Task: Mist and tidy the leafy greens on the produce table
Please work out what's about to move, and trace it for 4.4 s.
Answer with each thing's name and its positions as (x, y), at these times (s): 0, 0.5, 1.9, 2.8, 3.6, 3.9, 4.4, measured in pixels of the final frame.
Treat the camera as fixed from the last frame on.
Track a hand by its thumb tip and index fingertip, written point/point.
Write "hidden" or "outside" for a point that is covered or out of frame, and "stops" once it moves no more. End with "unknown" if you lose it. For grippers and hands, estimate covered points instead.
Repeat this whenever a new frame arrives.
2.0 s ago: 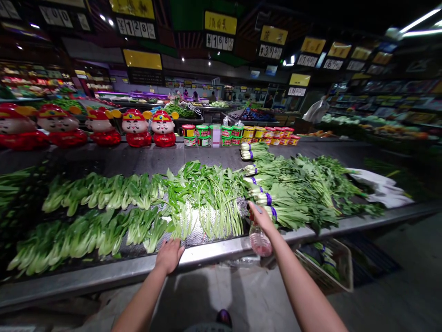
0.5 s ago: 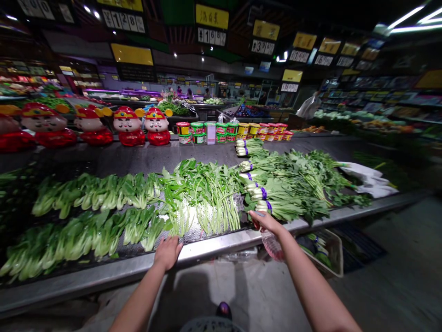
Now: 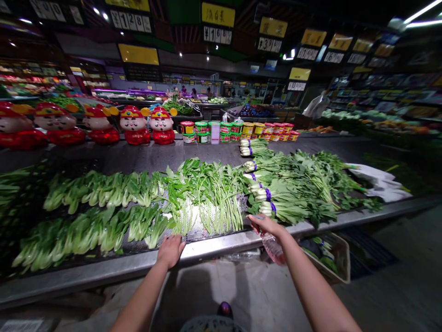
clear pink spray bottle: (272, 244) (260, 238) (248, 207) (238, 181) (229, 188) (227, 189) (217, 201)
right hand: (248, 214)/(255, 229) (238, 212)/(239, 223) (235, 180)/(235, 191) (223, 158)/(226, 168) (211, 164)/(217, 175) (211, 163)/(214, 174) (200, 174)/(205, 186)

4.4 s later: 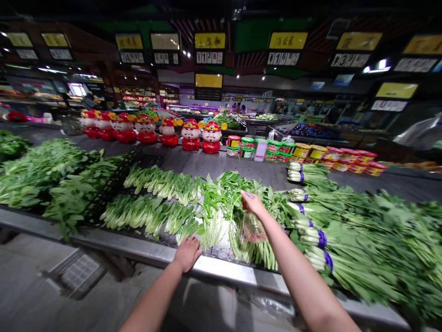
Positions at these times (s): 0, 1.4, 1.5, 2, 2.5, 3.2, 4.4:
clear pink spray bottle: (253, 224) (236, 252) (237, 254) (239, 269) (239, 279) (236, 292) (275, 276)
left hand: (202, 249)/(202, 243) (196, 247)/(194, 241) (196, 247)/(194, 241) (196, 247)/(194, 241) (196, 247)/(193, 242) (196, 247)/(193, 242) (220, 253)/(219, 246)
right hand: (240, 190)/(243, 203) (236, 213)/(233, 225) (236, 215)/(233, 226) (232, 226)/(231, 240) (229, 233)/(229, 249) (221, 243)/(223, 261) (270, 234)/(264, 240)

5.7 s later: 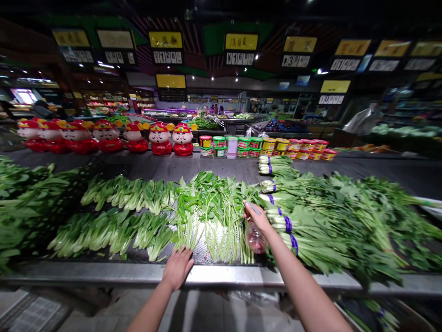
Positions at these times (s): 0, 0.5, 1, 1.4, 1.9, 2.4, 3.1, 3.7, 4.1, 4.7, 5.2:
clear pink spray bottle: (256, 234) (258, 249) (258, 251) (257, 250) (257, 250) (257, 250) (259, 252) (259, 253) (255, 247) (244, 232) (245, 237)
right hand: (246, 203)/(242, 210) (256, 218)/(251, 222) (256, 221)/(253, 222) (254, 221)/(252, 221) (253, 220)/(250, 218) (253, 220)/(250, 220) (254, 225)/(250, 221) (254, 226)/(249, 225) (251, 218)/(243, 215) (238, 205)/(234, 210) (233, 211)/(229, 217)

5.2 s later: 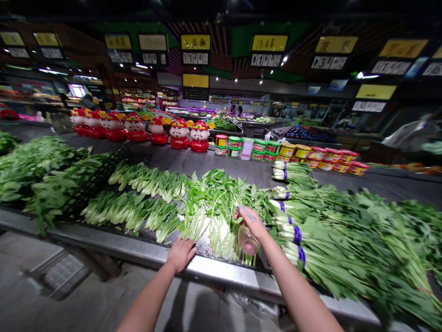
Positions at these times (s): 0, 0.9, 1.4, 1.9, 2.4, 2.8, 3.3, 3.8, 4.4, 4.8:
clear pink spray bottle: (248, 236) (256, 246) (255, 256) (257, 259) (254, 251) (237, 237) (218, 223) (198, 220) (187, 229) (188, 231)
left hand: (197, 248)/(197, 243) (197, 248)/(197, 244) (197, 248)/(197, 244) (197, 248)/(197, 244) (197, 248)/(196, 242) (184, 240)/(184, 233) (169, 240)/(170, 234) (156, 238)/(159, 230) stops
right hand: (239, 209)/(235, 215) (246, 220)/(239, 224) (237, 227)/(237, 239) (237, 235)/(236, 244) (239, 225)/(233, 229) (224, 210)/(222, 219) (208, 198)/(205, 203) (194, 193)/(195, 204) (183, 201)/(181, 209) (186, 202)/(184, 211)

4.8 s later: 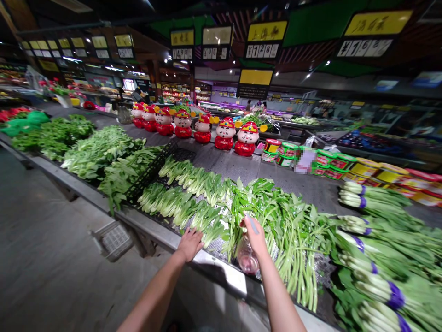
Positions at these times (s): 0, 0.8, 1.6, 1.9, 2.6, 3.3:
clear pink spray bottle: (248, 252) (236, 241) (216, 222) (210, 230) (199, 223) (189, 205)
left hand: (204, 242)/(205, 235) (204, 243)/(205, 236) (182, 229)/(183, 224) (175, 226)/(176, 219) (171, 223)/(172, 216) (171, 224)/(172, 215)
right hand: (245, 217)/(240, 225) (234, 204)/(231, 218) (218, 191)/(214, 199) (212, 198)/(209, 210) (201, 192)/(199, 203) (190, 176)/(190, 184)

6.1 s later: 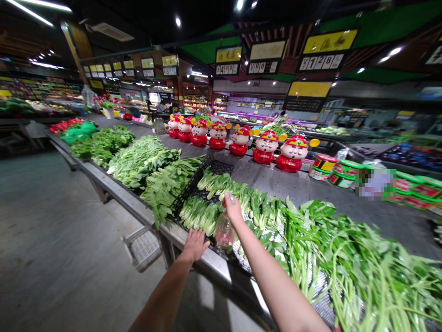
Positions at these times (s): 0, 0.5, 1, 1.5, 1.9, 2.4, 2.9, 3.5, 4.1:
clear pink spray bottle: (230, 233) (229, 234) (244, 263) (241, 269) (246, 273) (259, 276) (264, 277) (274, 293) (290, 308)
left hand: (209, 241)/(204, 232) (209, 241)/(204, 232) (203, 246)/(203, 231) (205, 248)/(201, 232) (206, 246)/(202, 232) (222, 247)/(218, 234) (223, 248)/(217, 236) (223, 249)/(217, 236) (241, 253)/(236, 239)

